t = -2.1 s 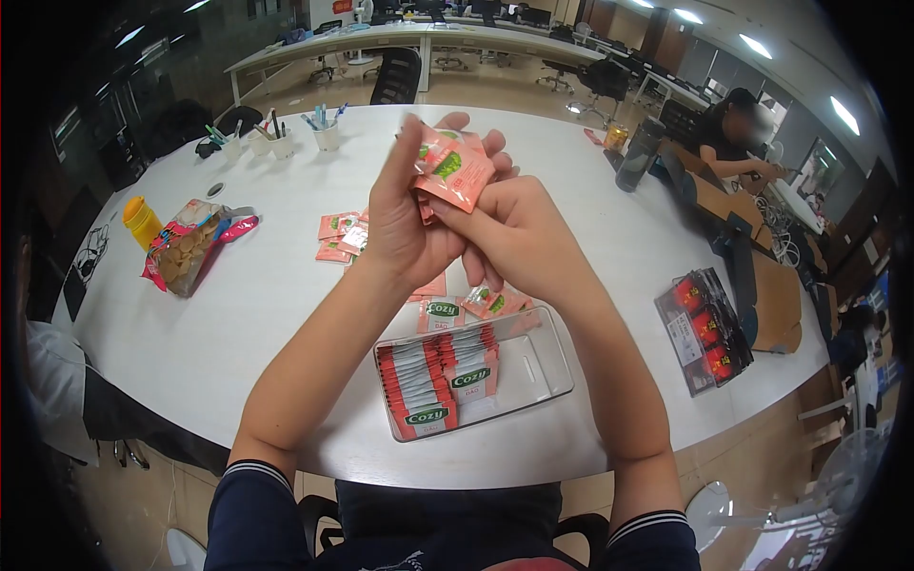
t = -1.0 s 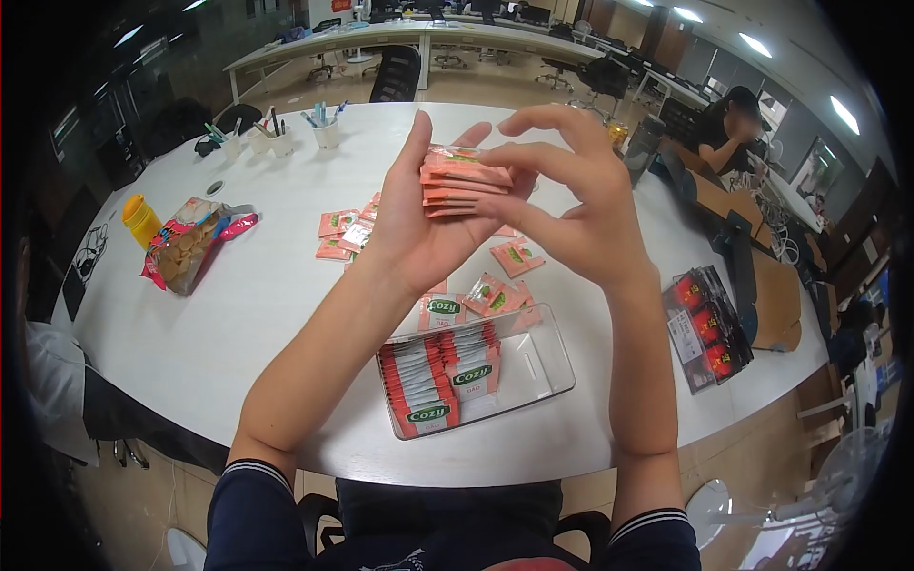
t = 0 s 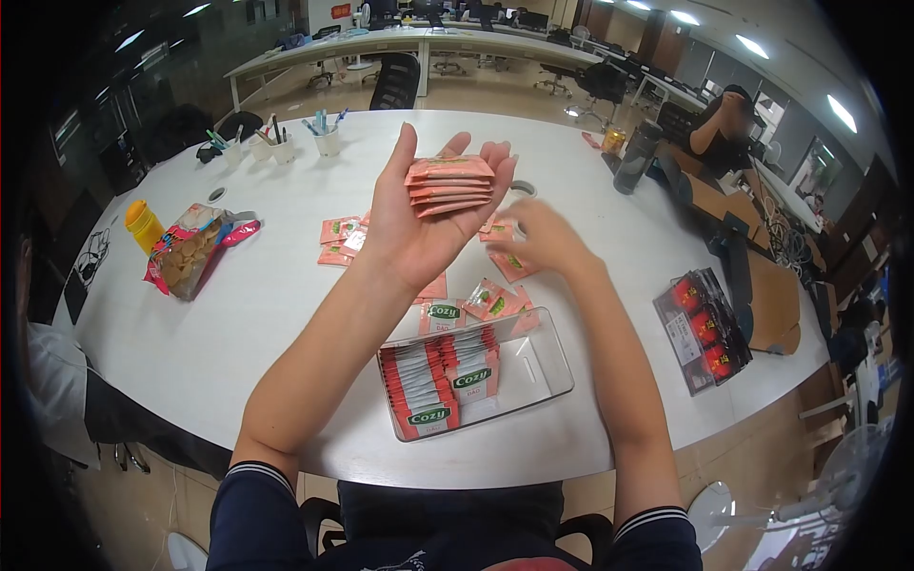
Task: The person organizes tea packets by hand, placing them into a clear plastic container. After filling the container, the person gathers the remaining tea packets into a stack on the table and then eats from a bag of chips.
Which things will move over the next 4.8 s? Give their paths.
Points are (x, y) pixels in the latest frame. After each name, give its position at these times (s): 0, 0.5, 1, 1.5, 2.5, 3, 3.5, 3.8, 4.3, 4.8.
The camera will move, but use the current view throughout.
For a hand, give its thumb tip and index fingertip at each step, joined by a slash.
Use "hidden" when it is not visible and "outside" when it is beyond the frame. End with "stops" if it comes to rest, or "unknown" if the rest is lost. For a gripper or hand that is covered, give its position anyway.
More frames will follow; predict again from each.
pink Cozy tea packet: (513, 263) (530, 249) (573, 129) (520, 138) (522, 129) (520, 128) (518, 128) (518, 127) (517, 127) (456, 162)
left hand: (404, 131)/(463, 137) (405, 130)/(462, 136) (414, 128)/(466, 139) (416, 123)/(486, 132) (421, 126)/(474, 141) stops
right hand: (501, 231)/(510, 218) (530, 230)/(523, 221) (619, 125)/(597, 117) (576, 171)/(553, 131) (562, 147)/(547, 127) unknown

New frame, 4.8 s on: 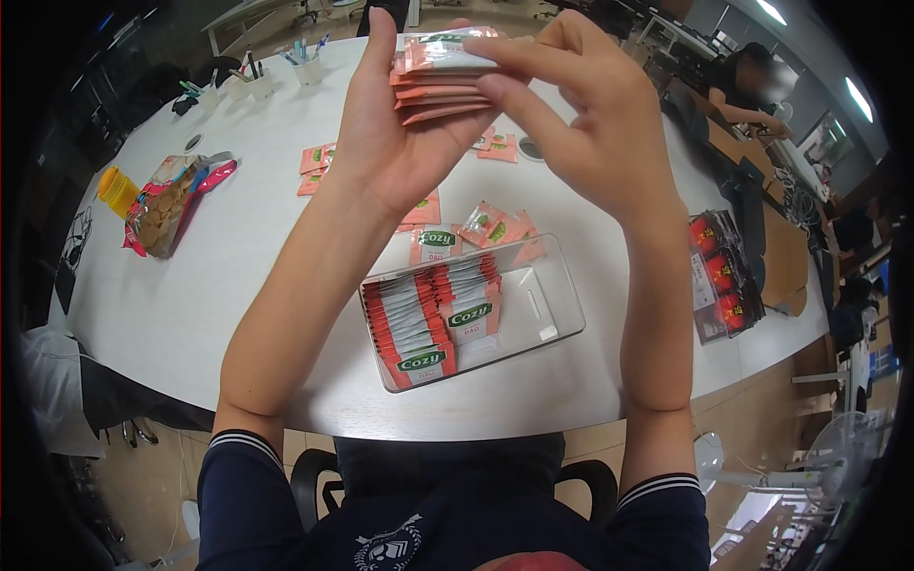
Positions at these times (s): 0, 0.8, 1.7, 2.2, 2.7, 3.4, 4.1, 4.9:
stack of pink tea packets: (444, 86) (451, 89) (452, 89) (456, 90) (466, 81) (525, 148) (515, 336) (476, 335)
pink Cozy tea packet: (447, 51) (441, 61) (452, 62) (453, 61) (456, 55) (531, 151) (522, 337) hidden
left hand: (384, 11)/(469, 28) (374, 6)/(473, 27) (378, 8)/(484, 32) (378, 11)/(476, 36) (396, 12)/(494, 30) (547, 226)/(596, 88) (423, 277)/(456, 165) (472, 440)/(503, 420)
right hand: (499, 93)/(499, 47) (488, 111)/(441, 34) (514, 89)/(499, 34) (483, 126)/(468, 37) (489, 116)/(479, 46) (556, 86)/(519, 53) (533, 310)/(532, 293) (498, 339)/(494, 325)

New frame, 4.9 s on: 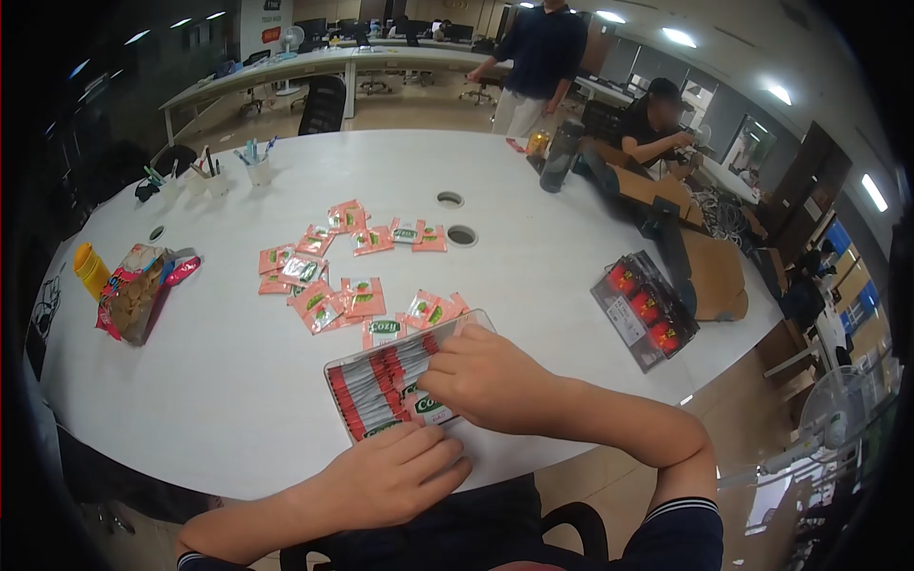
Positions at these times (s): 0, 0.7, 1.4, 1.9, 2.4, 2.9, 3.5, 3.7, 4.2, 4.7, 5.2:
pink Cozy tea packet: (407, 231) (407, 231) (407, 231) (407, 231) (407, 231) (407, 231) (398, 238) (421, 240) (410, 260) (427, 246) (370, 246)
pink Cozy tea packet: (431, 238) (431, 238) (431, 238) (431, 238) (431, 238) (427, 238) (420, 214) (418, 206) (388, 221) (355, 228) hidden
left hand: (438, 484)/(460, 461) (437, 469)/(452, 454) (444, 477)/(457, 453) (447, 479)/(459, 455) (448, 489)/(456, 469) (327, 265)/(317, 243) (359, 245)/(353, 221) (381, 235)/(368, 205) (371, 236)/(376, 226) (352, 235)/(364, 222) (351, 214)/(374, 207)
right hand: (445, 400)/(439, 388) (465, 396)/(468, 391) (444, 404)/(456, 368) (429, 399)/(460, 368) (473, 300)/(480, 282) (418, 258)/(421, 223) (411, 247)/(410, 237) (427, 216)/(423, 221) (407, 222)/(401, 222) (430, 223)/(429, 220) (383, 252)/(384, 216)

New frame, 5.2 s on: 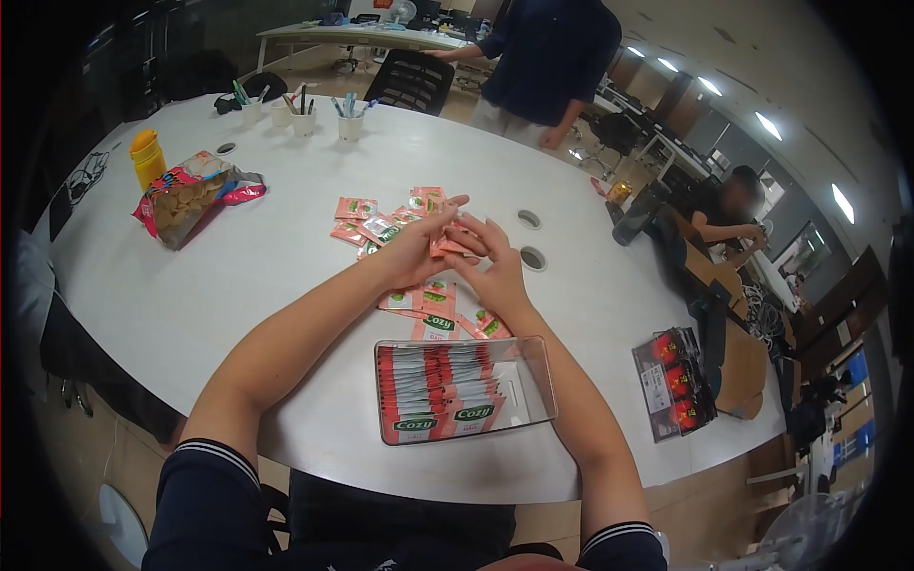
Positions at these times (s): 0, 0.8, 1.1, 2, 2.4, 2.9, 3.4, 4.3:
small stack of pink tea packets: (447, 240) (424, 216) (450, 227) (446, 231) (428, 236) (434, 241) stops
pink Cozy tea packet: (437, 295) (465, 247) (467, 233) (467, 253) hidden hidden hidden hidden
pink Cozy tea packet: (486, 321) (486, 321) (486, 321) (486, 321) (486, 321) (484, 274) (472, 234) hidden
pink Cozy tea packet: (508, 328) (508, 328) (508, 328) (508, 328) (508, 328) (508, 328) (508, 328) (503, 306)
left hand: (448, 203)/(468, 203) (433, 212)/(437, 187) (472, 236)/(468, 206) (461, 251)/(464, 216) (439, 233)/(448, 210) (454, 230)/(459, 216) (461, 236)/(462, 211) (448, 229)/(453, 213)
right hand: (466, 250)/(478, 216) (459, 256)/(461, 240) (479, 228)/(470, 226) (482, 242)/(482, 232) (491, 288)/(481, 266) (497, 264)/(502, 262) (492, 229)/(499, 224) (511, 295)/(521, 285)

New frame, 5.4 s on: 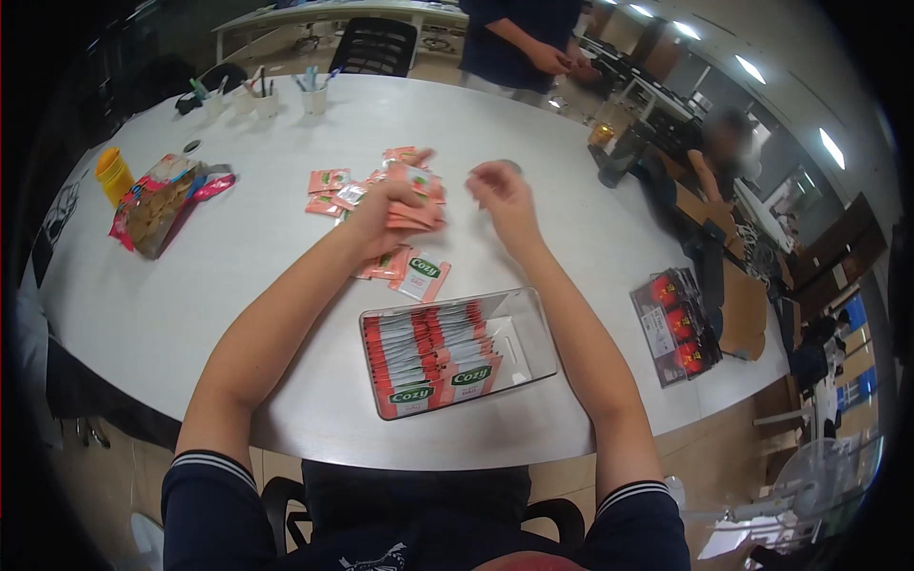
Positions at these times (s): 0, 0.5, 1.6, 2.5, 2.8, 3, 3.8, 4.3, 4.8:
small stack of pink tea packets: (414, 200) (400, 195) (416, 199) (392, 195) (401, 200) (402, 200) (395, 194) (414, 210) (411, 210)
pink Cozy tea packet: (420, 276) (462, 241) (421, 182) hidden hidden hidden hidden hidden hidden
pink Cozy tea packet: hidden hidden hidden (442, 203) (439, 187) (430, 190) (395, 184) (440, 180) (444, 183)
left hand: (419, 195)/(437, 167) (407, 182)/(418, 169) (421, 179)/(432, 154) (405, 176)/(405, 156) (420, 196)/(421, 165) (419, 186)/(421, 157) (366, 138)/(413, 144) (396, 151)/(437, 169) (399, 156)/(424, 165)
right hand: (455, 201)/(459, 190) (461, 261)/(456, 246) (450, 205)/(448, 173) (463, 206)/(456, 217) (455, 200)/(446, 201) (444, 210)/(438, 213) (417, 225)/(432, 206) (463, 189)/(463, 183) (465, 189)/(460, 182)

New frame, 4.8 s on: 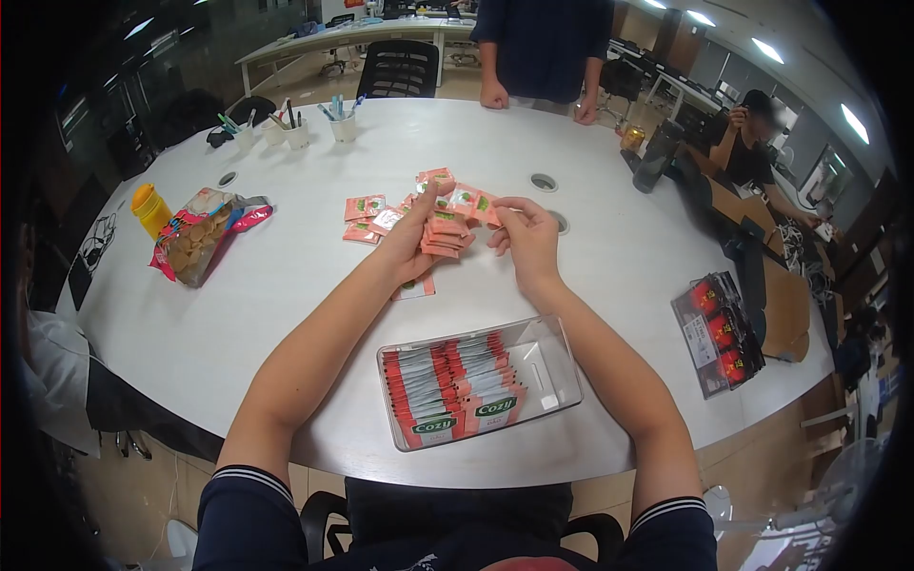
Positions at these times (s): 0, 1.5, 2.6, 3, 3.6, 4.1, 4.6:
small stack of pink tea packets: (446, 233) (452, 220) (407, 206) (452, 246) (450, 229) (466, 241) (401, 205)
pink Cozy tea packet: (417, 285) (417, 285) (438, 275) (470, 238) (484, 227) (465, 220) hidden
left hand: (428, 181)/(455, 187) (433, 182)/(468, 190) (399, 188)/(411, 170) (465, 220)/(479, 212) (462, 231)/(465, 202) (486, 229)/(478, 185) (384, 173)/(405, 165)
right hand: (496, 209)/(492, 202) (461, 254)/(465, 209) (458, 285)/(447, 272) (487, 227)/(478, 221) (477, 224)/(479, 199) (480, 219)/(481, 204) (452, 285)/(444, 258)

